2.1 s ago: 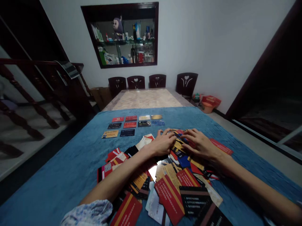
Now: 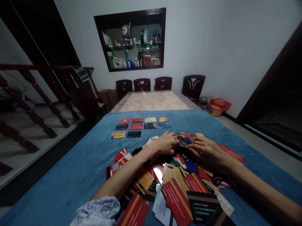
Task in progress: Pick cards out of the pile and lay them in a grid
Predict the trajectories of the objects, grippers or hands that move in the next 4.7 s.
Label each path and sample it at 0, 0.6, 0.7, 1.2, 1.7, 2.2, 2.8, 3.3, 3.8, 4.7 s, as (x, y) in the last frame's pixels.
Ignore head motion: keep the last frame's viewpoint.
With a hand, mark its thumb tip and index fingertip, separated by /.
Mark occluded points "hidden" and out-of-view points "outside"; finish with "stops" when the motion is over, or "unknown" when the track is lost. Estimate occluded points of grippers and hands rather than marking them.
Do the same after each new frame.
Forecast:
left hand: (174, 150)/(177, 150) (173, 145)/(181, 141) (173, 144)/(182, 139) (171, 143)/(180, 137) (172, 143)/(178, 139) (174, 143)/(181, 139) (178, 144)/(185, 139) (177, 142)/(181, 143) (174, 142)/(180, 139) (171, 143)/(178, 137)
right hand: (191, 149)/(186, 150) (191, 145)/(185, 140) (192, 145)/(185, 138) (191, 145)/(184, 135) (190, 144)/(187, 143) (194, 139)/(192, 138) (191, 140)/(183, 134) (186, 140)/(182, 137) (189, 140)/(184, 138) (190, 144)/(183, 135)

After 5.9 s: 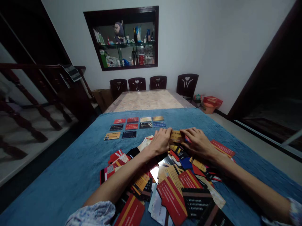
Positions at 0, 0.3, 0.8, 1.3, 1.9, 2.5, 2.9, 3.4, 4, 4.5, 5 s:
gold card: (176, 136) (176, 137) (174, 135) (168, 127) (161, 116) (158, 115) (158, 117) stops
left hand: (168, 142)/(172, 133) (168, 142)/(171, 134) (168, 141)/(169, 134) (162, 135)/(164, 127) (155, 121)/(157, 118) (155, 119)/(155, 117) (153, 121)/(155, 121) (153, 122)/(155, 121) (152, 120)/(154, 119) (146, 128)/(153, 123) (145, 141)/(148, 134)
right hand: (182, 141)/(179, 132) (182, 142)/(179, 133) (181, 140)/(177, 131) (175, 133)/(172, 126) (166, 121)/(166, 118) (163, 119)/(162, 117) (163, 121)/(162, 120) (163, 121)/(161, 120) (163, 120)/(160, 117) (161, 122)/(157, 120) (154, 136)/(150, 134)

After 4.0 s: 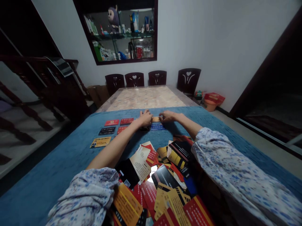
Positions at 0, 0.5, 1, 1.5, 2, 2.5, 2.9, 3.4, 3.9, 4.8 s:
black card with gold lettering: hidden hidden hidden hidden hidden hidden hidden hidden (146, 156) (144, 150)
left hand: (149, 122)/(152, 119) (142, 131)/(150, 125) (140, 150)/(144, 140) (138, 164)/(146, 146) (144, 152)/(146, 145) (139, 156)/(147, 152) (139, 162)/(146, 157) (142, 163)/(142, 159) (142, 160)/(144, 158) (139, 149)/(141, 151)
right hand: (162, 121)/(159, 117) (160, 124)/(155, 122) (151, 143)/(146, 140) (147, 152)/(145, 150) (148, 155)/(146, 152) (149, 159)/(145, 154) (151, 155)/(148, 153) (150, 167)/(151, 156) (153, 159)/(150, 157) (154, 148)/(153, 152)

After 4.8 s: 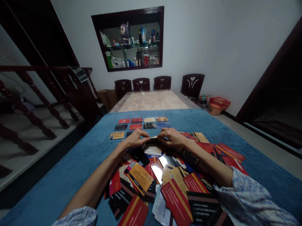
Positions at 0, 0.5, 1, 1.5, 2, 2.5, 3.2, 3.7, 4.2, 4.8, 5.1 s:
black card with gold lettering: (153, 141) (153, 139) (152, 138) (153, 136) (154, 133) (154, 132) (151, 128) (149, 124) stops
left hand: (149, 139)/(150, 142) (145, 139)/(150, 140) (146, 141)/(154, 138) (145, 139)/(151, 136) (146, 137)/(152, 128) (148, 138)/(151, 127) (145, 134)/(149, 123) (144, 129)/(147, 121) (145, 129)/(147, 123) (145, 130)/(147, 126) (144, 130)/(147, 126)
right hand: (161, 139)/(160, 143) (161, 139)/(156, 138) (161, 138)/(156, 134) (159, 141)/(155, 132) (161, 137)/(157, 130) (160, 137)/(157, 128) (157, 134)/(154, 123) (155, 129)/(152, 121) (155, 128)/(154, 123) stops

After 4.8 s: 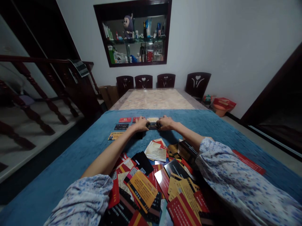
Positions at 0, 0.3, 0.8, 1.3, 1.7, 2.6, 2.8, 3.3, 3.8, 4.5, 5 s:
left hand: (147, 131)/(149, 126) (146, 131)/(149, 126) (146, 130)/(150, 126) (146, 130)/(150, 127) (145, 134)/(150, 131) (167, 152)/(171, 150) (172, 158)/(177, 156) (175, 167)/(179, 158) (168, 163)/(175, 161) (161, 165)/(171, 161) (158, 163)/(160, 163)
right hand: (159, 130)/(157, 126) (159, 130)/(158, 126) (159, 129)/(158, 126) (159, 130)/(158, 126) (161, 133)/(157, 129) (175, 152)/(172, 149) (181, 158)/(177, 155) (180, 168)/(176, 160) (175, 159)/(177, 154) (173, 165)/(170, 159) (173, 166)/(169, 160)

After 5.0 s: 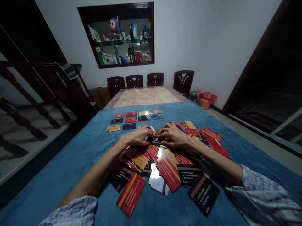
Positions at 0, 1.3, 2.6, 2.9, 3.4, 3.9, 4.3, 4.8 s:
black card with white lettering: hidden (155, 134) (154, 131) (154, 132) (152, 132) (139, 130) (129, 128) (118, 124)
left hand: (149, 143)/(151, 144) (146, 133)/(152, 130) (148, 137)/(152, 128) (148, 137)/(151, 129) (145, 137)/(148, 130) (133, 134)/(137, 128) (122, 134)/(126, 128) (115, 129)/(117, 124)
right hand: (160, 143)/(157, 140) (162, 132)/(157, 130) (160, 137)/(157, 127) (159, 138)/(157, 129) (157, 137)/(155, 128) (146, 134)/(145, 127) (135, 134)/(134, 126) (124, 128)/(124, 122)

